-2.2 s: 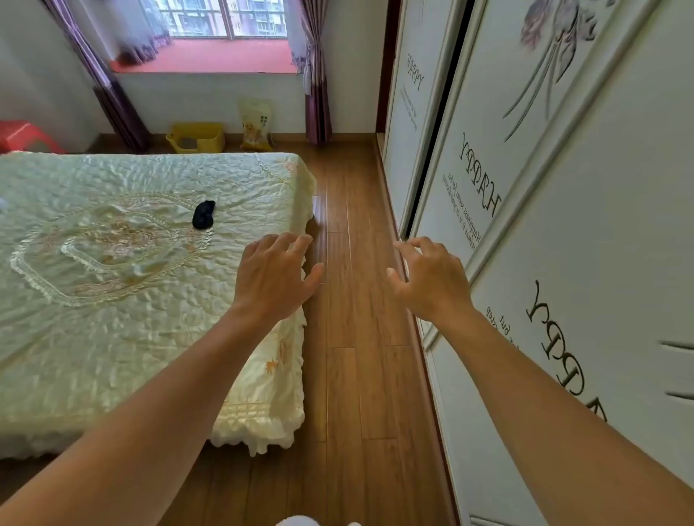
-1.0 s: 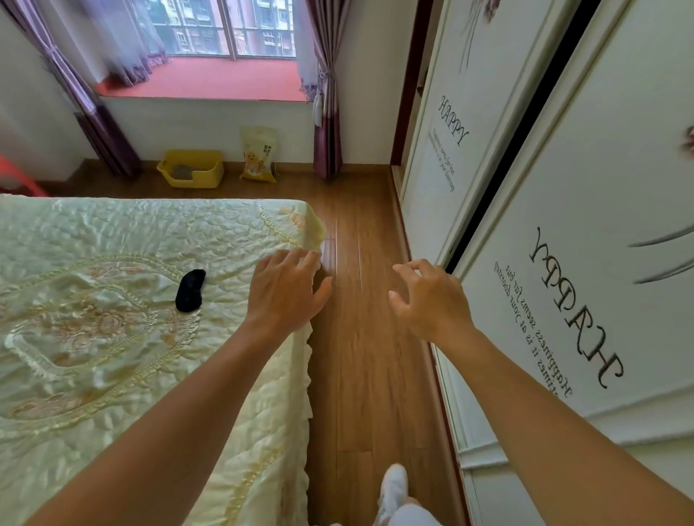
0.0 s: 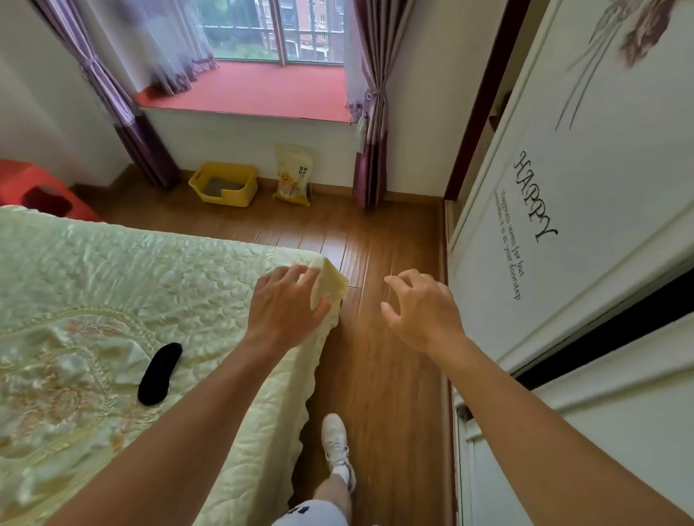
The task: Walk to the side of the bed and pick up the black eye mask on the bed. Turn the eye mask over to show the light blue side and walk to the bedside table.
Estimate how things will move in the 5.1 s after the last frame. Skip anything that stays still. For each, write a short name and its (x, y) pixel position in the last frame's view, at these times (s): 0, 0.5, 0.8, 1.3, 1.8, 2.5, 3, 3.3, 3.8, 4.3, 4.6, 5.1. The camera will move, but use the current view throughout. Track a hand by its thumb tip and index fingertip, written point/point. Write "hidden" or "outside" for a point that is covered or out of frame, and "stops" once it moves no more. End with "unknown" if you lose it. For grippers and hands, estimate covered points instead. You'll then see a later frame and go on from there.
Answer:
black and light blue eye mask: (159, 374) (159, 374) (159, 374) (159, 374) (159, 374) (159, 374) (162, 372) (160, 357) (103, 290) (92, 254) (95, 256) (103, 262)
left hand: (327, 298)/(314, 276) (271, 222)/(262, 214) (215, 221)/(204, 219) (135, 271)/(118, 280) (135, 339)/(118, 350) (159, 381)/(141, 382) (162, 376)/(149, 380) (158, 358)/(158, 363) (95, 288)/(94, 287) (92, 250)/(97, 255) (89, 257)/(97, 259) (60, 262)/(89, 250)
right hand: (381, 304)/(387, 283) (300, 206)/(306, 192) (245, 205)/(247, 192) (169, 240)/(161, 233) (154, 294)/(143, 291) (174, 354)/(170, 351) (165, 357)/(172, 350) (146, 342)/(150, 341) (88, 285)/(83, 289) (67, 249)/(69, 247) (78, 244)/(58, 242) (116, 238)/(74, 255)

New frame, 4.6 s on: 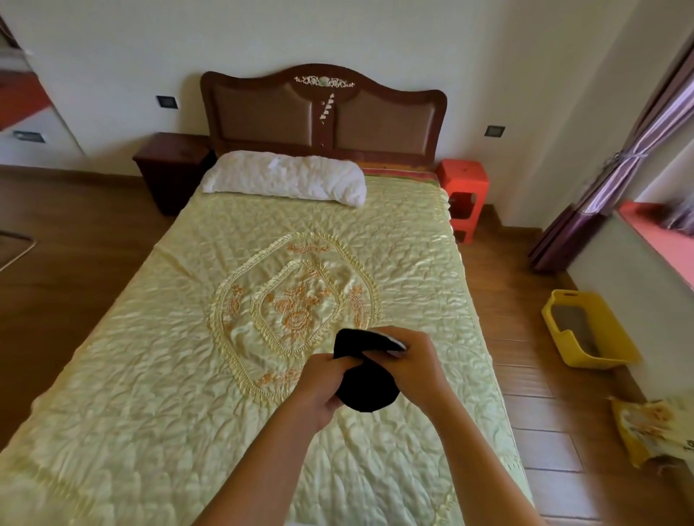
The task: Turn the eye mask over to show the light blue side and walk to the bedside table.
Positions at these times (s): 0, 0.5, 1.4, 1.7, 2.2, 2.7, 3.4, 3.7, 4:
black and light blue eye mask: (367, 367) (360, 384) (338, 405) (315, 415) (210, 498) outside outside outside outside
left hand: (362, 365)/(366, 367) (338, 357)/(365, 367) (338, 397)/(340, 386) (313, 408)/(313, 404) (203, 491)/(203, 482) outside outside outside outside
right hand: (369, 352)/(360, 341) (395, 380)/(353, 360) (368, 396)/(367, 392) (341, 408)/(336, 409) (237, 465)/(234, 474) outside outside outside outside

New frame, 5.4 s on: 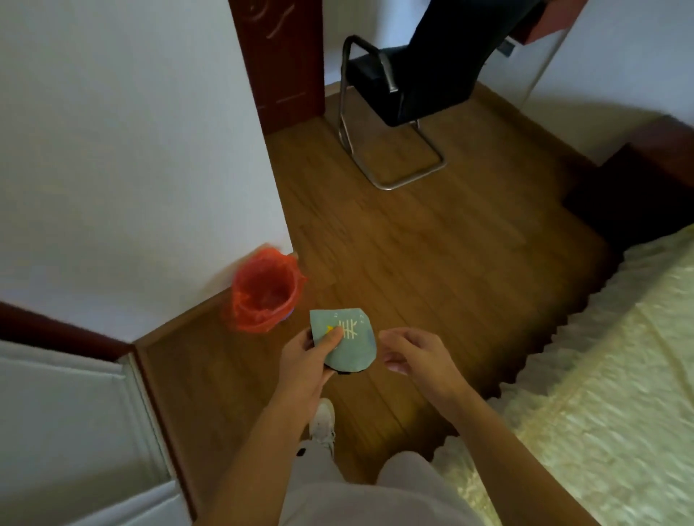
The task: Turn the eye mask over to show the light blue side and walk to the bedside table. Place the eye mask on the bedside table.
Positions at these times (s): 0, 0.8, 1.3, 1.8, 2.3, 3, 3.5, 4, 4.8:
black and light blue eye mask: (344, 339) (521, 250) (641, 209) (678, 149) outside outside outside outside outside
left hand: (342, 333)/(337, 324) (530, 240)/(521, 238) (651, 198)/(639, 200) (685, 141)/(674, 145) outside outside outside outside outside
right hand: (381, 333)/(376, 340) (547, 255)/(534, 262) (687, 209)/(654, 223) outside outside outside outside outside outside

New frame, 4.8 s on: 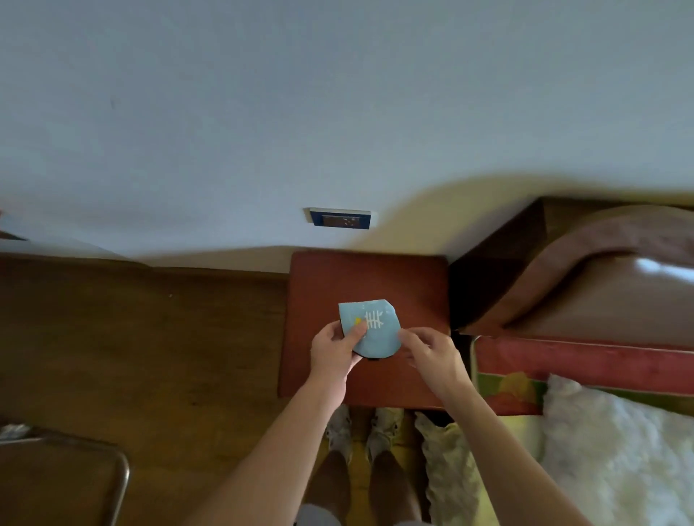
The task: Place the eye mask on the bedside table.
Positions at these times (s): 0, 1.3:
left hand: (366, 329)/(358, 324) (377, 379)/(371, 348)
right hand: (399, 331)/(396, 335) (397, 383)/(409, 358)

